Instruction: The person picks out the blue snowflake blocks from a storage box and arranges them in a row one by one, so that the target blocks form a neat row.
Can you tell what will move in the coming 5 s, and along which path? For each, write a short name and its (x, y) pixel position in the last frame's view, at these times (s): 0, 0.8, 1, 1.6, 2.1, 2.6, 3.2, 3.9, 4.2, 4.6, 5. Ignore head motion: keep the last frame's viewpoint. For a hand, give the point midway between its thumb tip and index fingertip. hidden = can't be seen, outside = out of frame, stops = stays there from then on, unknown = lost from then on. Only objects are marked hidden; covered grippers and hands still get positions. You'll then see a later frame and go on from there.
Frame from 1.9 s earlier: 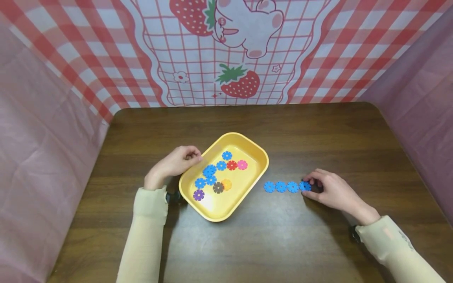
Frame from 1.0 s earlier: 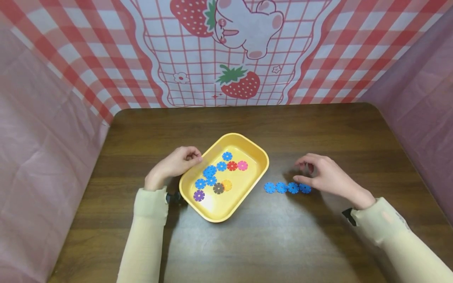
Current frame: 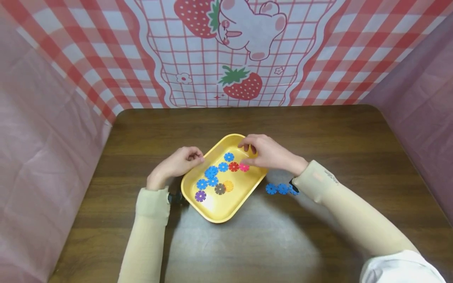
blue snowflake block: (224, 167) (224, 167) (225, 167) (225, 166) (227, 165) (232, 161) (247, 160) (270, 160) (280, 160) (295, 167) (307, 174)
right hand: (244, 156) (227, 166) (226, 167) (228, 167) (230, 165) (235, 163) (248, 161) (272, 162) (282, 163) (297, 169) (308, 175)

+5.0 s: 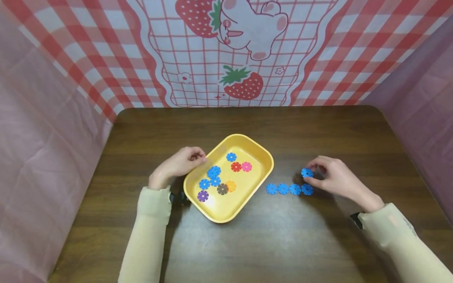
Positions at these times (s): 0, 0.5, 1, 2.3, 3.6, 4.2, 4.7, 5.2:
blue snowflake block: (307, 174) (315, 181) (319, 188) stops
right hand: (309, 175) (316, 183) (319, 189) (320, 183) (271, 147) (243, 151) (234, 154) (234, 157)

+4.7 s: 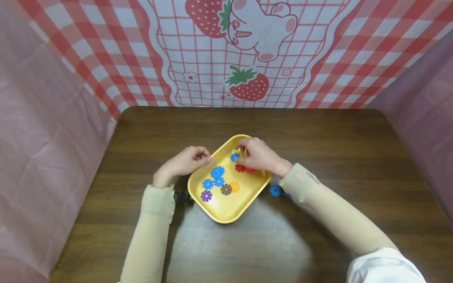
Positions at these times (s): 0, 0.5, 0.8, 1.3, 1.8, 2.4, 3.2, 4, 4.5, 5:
blue snowflake block: (235, 157) (235, 157) (235, 157) (235, 158) (235, 156) (243, 151) (271, 152) (308, 165) (325, 173) (333, 183)
right hand: (239, 155) (238, 157) (238, 159) (239, 159) (239, 157) (245, 152) (273, 152) (309, 166) (325, 174) (332, 183)

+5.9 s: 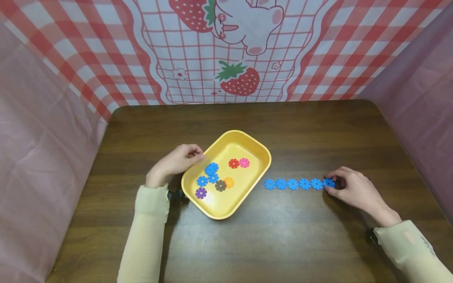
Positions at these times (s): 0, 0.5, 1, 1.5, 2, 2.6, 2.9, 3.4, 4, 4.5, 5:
right hand: (329, 183) (328, 182) (329, 175) (314, 161) (284, 150) (247, 152) (234, 155) (220, 164) (213, 170) stops

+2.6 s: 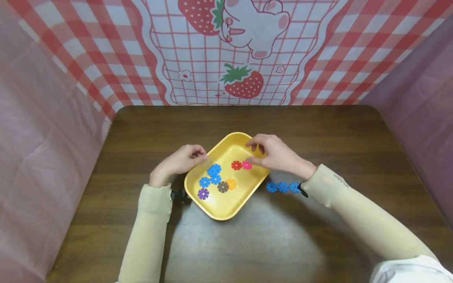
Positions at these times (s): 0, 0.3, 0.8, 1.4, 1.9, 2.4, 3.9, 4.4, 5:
blue snowflake block: (212, 171) (212, 171) (212, 171) (213, 171) (213, 172) (215, 170) (267, 158) (288, 159) (322, 167)
right hand: (251, 154) (237, 156) (223, 165) (216, 171) (216, 172) (218, 172) (270, 160) (292, 161) (326, 171)

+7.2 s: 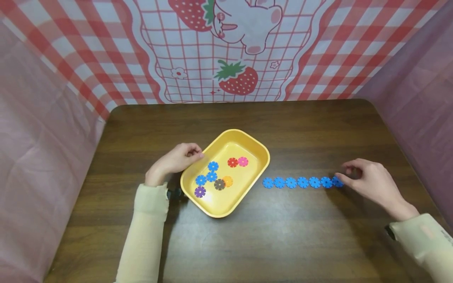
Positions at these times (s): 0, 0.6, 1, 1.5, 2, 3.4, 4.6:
right hand: (341, 172) (315, 158) (291, 152) (263, 153) (239, 157) (218, 166) (222, 163)

